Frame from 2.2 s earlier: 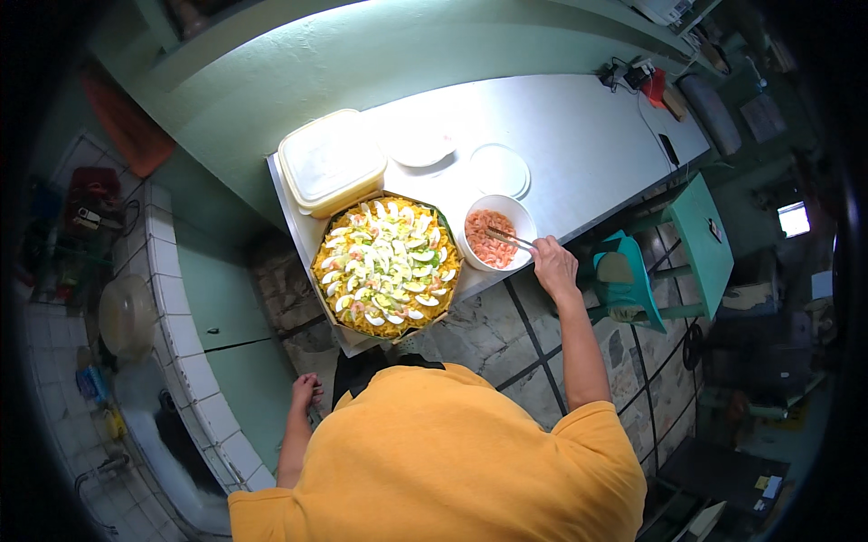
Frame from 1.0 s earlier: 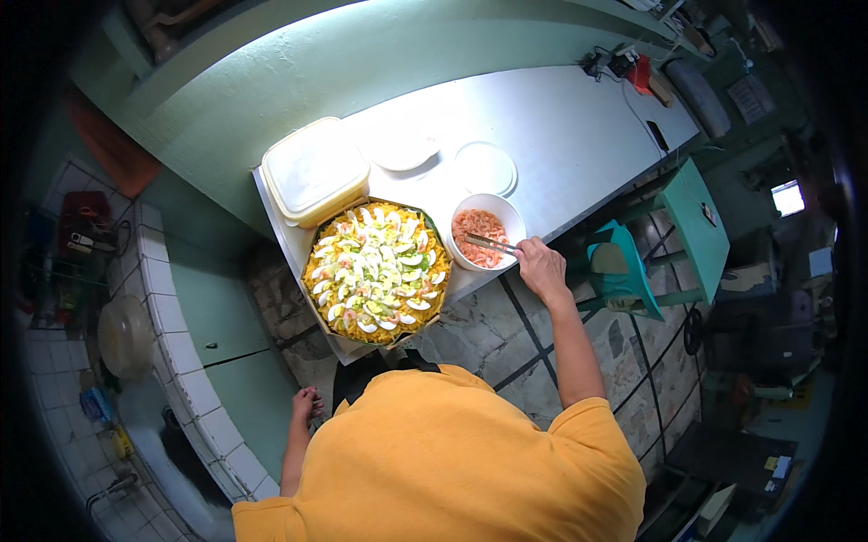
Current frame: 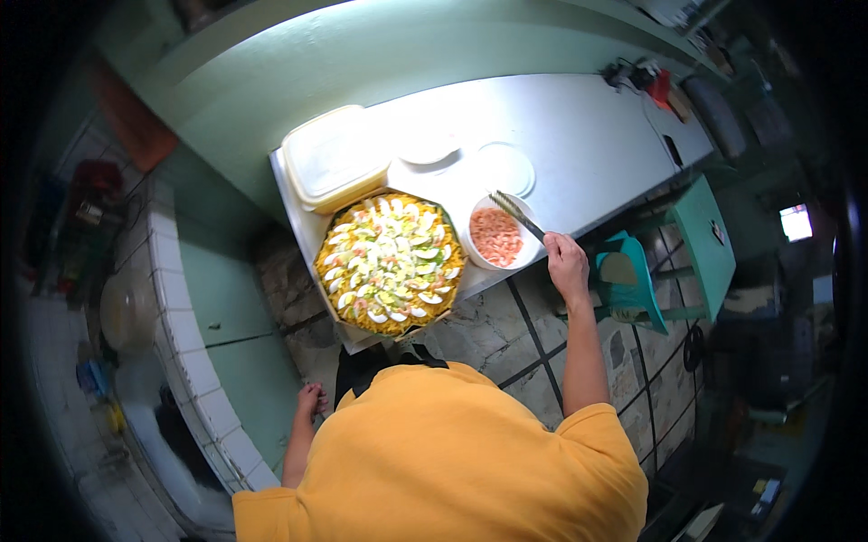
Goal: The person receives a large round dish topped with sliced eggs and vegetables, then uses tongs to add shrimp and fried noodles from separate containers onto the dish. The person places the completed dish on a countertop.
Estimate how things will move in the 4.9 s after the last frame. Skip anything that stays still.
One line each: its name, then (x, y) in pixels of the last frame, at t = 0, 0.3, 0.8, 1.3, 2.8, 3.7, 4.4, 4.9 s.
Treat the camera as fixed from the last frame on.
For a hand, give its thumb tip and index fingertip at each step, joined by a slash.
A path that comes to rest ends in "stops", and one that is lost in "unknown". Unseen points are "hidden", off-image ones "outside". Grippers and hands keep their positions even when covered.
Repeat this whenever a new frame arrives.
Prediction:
metal tongs: (521, 217) (525, 247) (483, 235) (512, 232) (438, 243) (508, 235) (487, 234) (507, 235)
right hand: (543, 239)/(543, 240) (547, 256)/(552, 255) (516, 249)/(516, 245) (533, 244)/(535, 244) (473, 256)/(474, 246) (534, 253)/(535, 249) (518, 255)/(518, 244) (527, 248)/(532, 251)

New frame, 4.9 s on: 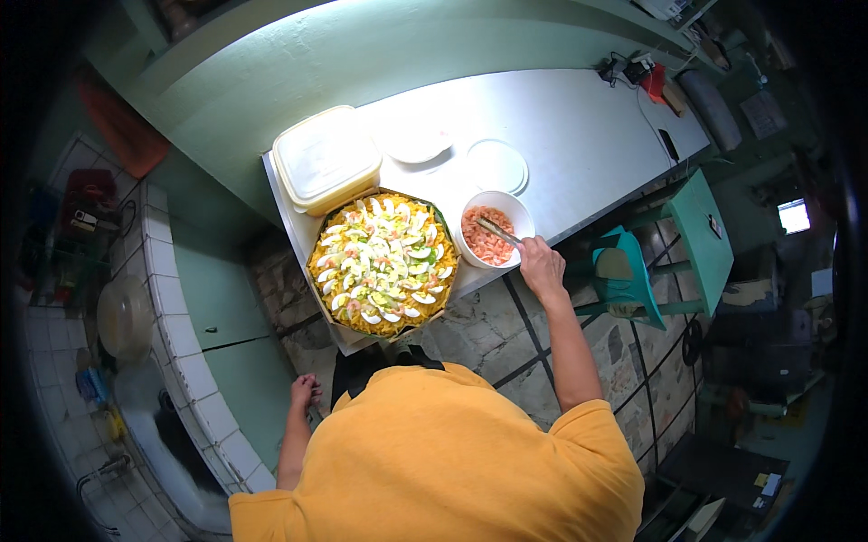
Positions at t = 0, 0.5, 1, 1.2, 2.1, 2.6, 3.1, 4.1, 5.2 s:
metal tongs: (500, 233) (454, 267) (445, 286) (442, 286) (508, 239) (450, 228) (407, 214) (509, 209) (380, 286)
left hand: (313, 375)/(315, 376) (317, 379)/(319, 380) (319, 382)/(321, 382) (319, 382)/(321, 382) (311, 378)/(313, 379) (316, 376)/(318, 376) (318, 396)/(320, 397) (316, 396)/(317, 395) (320, 387)/(323, 387)
right hand: (521, 246)/(526, 249) (491, 279)/(492, 271) (479, 294)/(480, 287) (472, 294)/(474, 289) (530, 250)/(536, 250) (486, 241)/(484, 238) (432, 222)/(435, 222) (532, 227)/(532, 225) (415, 290)/(415, 284)

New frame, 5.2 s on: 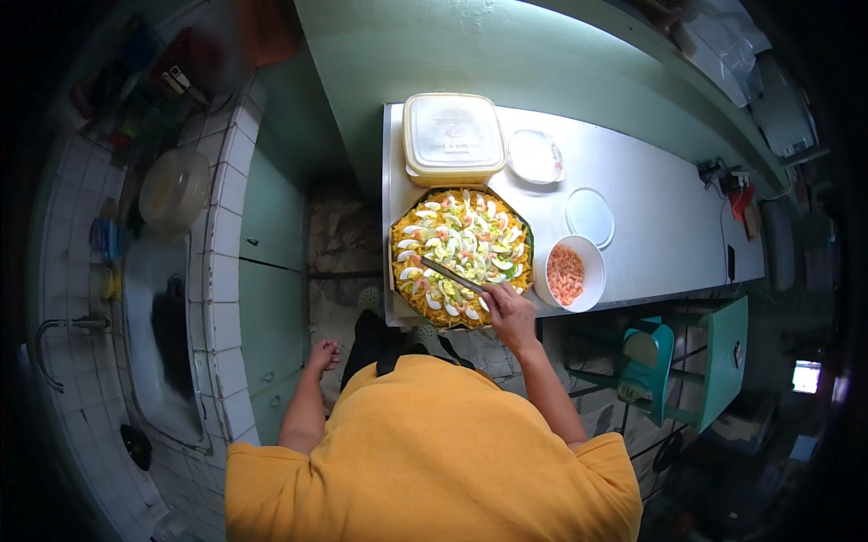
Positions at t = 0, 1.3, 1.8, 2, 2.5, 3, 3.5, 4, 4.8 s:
metal tongs: (456, 276) (459, 263) (479, 306) (475, 295) (463, 297) (459, 302) (479, 319) (591, 287) (587, 284)
right hand: (487, 295)/(488, 289) (488, 281)/(492, 278) (506, 321)/(508, 318) (503, 312)/(503, 308) (490, 313)/(494, 310) (486, 322)/(487, 309) (501, 335)/(504, 321) (603, 309)/(606, 309) (600, 305)/(600, 303)

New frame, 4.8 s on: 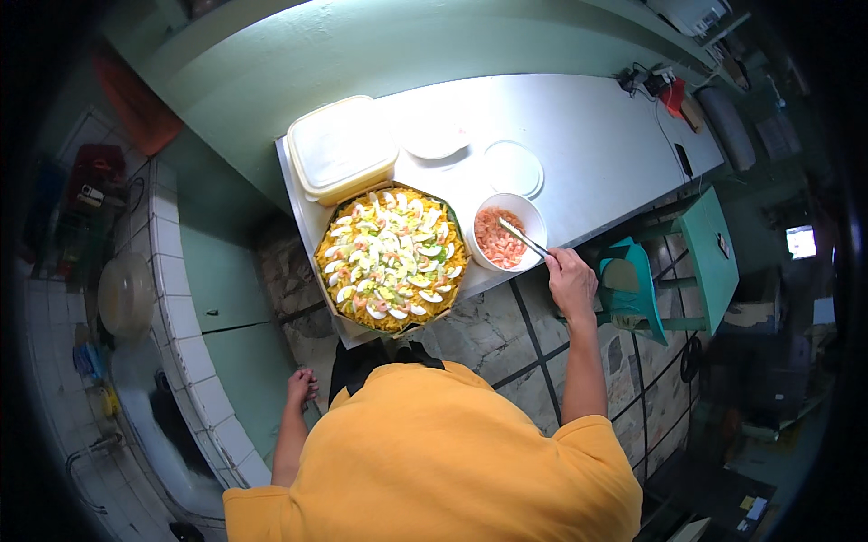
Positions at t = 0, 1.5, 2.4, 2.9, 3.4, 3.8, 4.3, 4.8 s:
metal tongs: (523, 238) (543, 169) (635, 168) (475, 187) (390, 220) (391, 244) (397, 178) (365, 163)
round translucent plastic lid: (511, 169) (511, 169) (569, 185) (514, 228) stops
square yellow-rimmed container lid: (340, 142) (340, 142) (340, 142) (340, 142) (345, 145) (343, 145) (325, 86) (315, 91)
left hand: (309, 371)/(312, 370) (310, 385)/(312, 385) (301, 376)/(303, 377) (293, 231)/(281, 211) (335, 211)/(335, 174) (330, 201)/(335, 183) (288, 93)/(293, 88) (274, 223)/(273, 209)
right hand: (545, 255)/(545, 253) (544, 198)/(558, 199) (605, 184)/(602, 187) (491, 213)/(499, 214) (411, 236)/(419, 231) (411, 262)/(419, 256) (418, 205)/(426, 202) (379, 165)/(388, 162)

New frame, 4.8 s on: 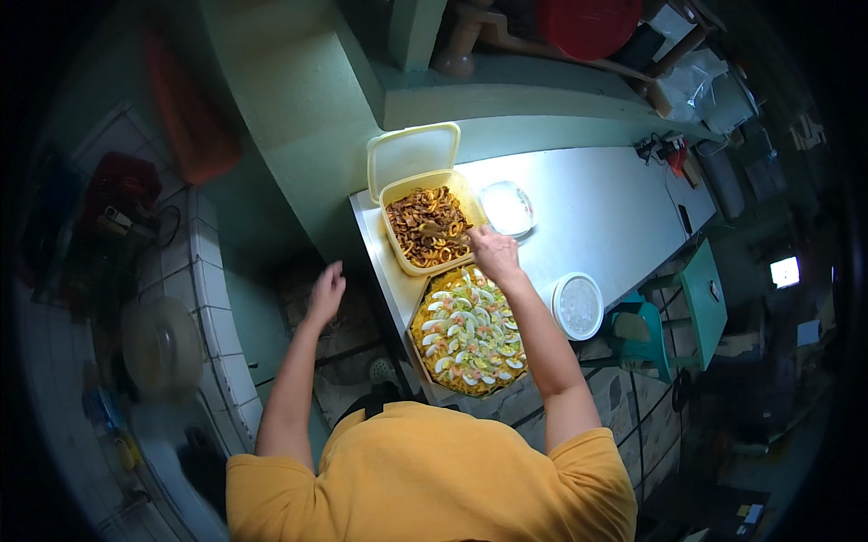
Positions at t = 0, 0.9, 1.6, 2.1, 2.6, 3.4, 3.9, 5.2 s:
metal tongs: (454, 237) (487, 286) (461, 199) (472, 209) (472, 324) (452, 217) (485, 232) (446, 221)
left hand: (343, 282)/(339, 267) (344, 429)/(343, 425) (339, 428)/(338, 425) (335, 430)/(336, 427) (339, 423)/(338, 420) (325, 422)/(326, 420) (332, 348)/(333, 340) (406, 257)/(392, 230)
right hand: (470, 242)/(476, 238) (513, 290)/(514, 288) (472, 203)/(479, 206) (495, 221)/(499, 224) (501, 326)/(504, 326) (472, 226)/(466, 220) (503, 235)/(502, 235) (465, 225)/(470, 224)

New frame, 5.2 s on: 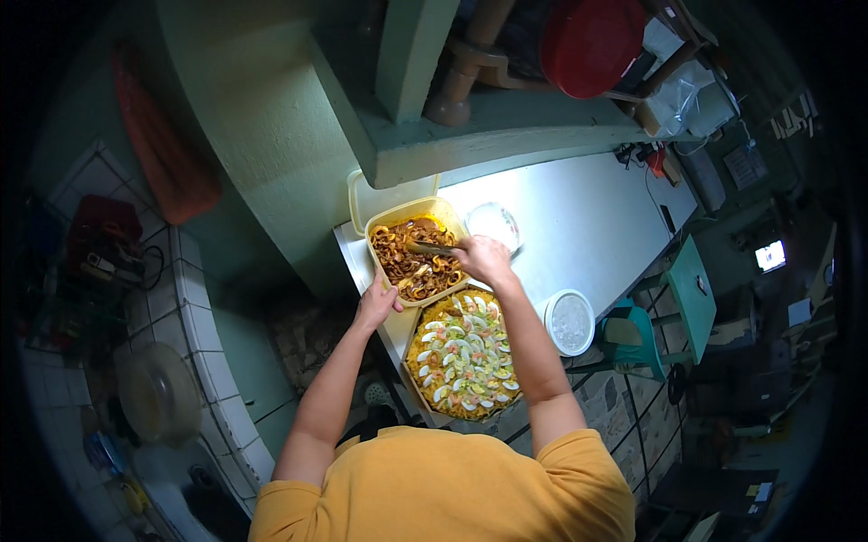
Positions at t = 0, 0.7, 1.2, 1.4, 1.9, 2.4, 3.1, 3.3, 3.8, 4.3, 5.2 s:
metal tongs: (433, 249) (446, 262) (462, 248) (430, 245) (446, 219) (453, 230) (518, 299) (527, 288) (442, 251) (421, 245) (490, 351)
left hand: (395, 288)/(378, 261) (365, 306)/(350, 290) (331, 461)/(330, 460) (327, 459)/(328, 458) (325, 455)/(324, 452) (328, 461)/(326, 458) (334, 450)/(332, 445) (334, 457)/(331, 453) (330, 461)/(328, 457) (329, 460)/(328, 456) (339, 453)/(335, 448)
right hand: (453, 252)/(457, 250) (469, 268)/(473, 264) (482, 264)/(485, 259) (445, 255)/(449, 256) (459, 227)/(465, 225) (480, 238)/(480, 237) (542, 291)/(542, 290) (548, 281)/(548, 279) (458, 255)/(464, 254) (441, 251)/(447, 251) (519, 352)/(516, 351)

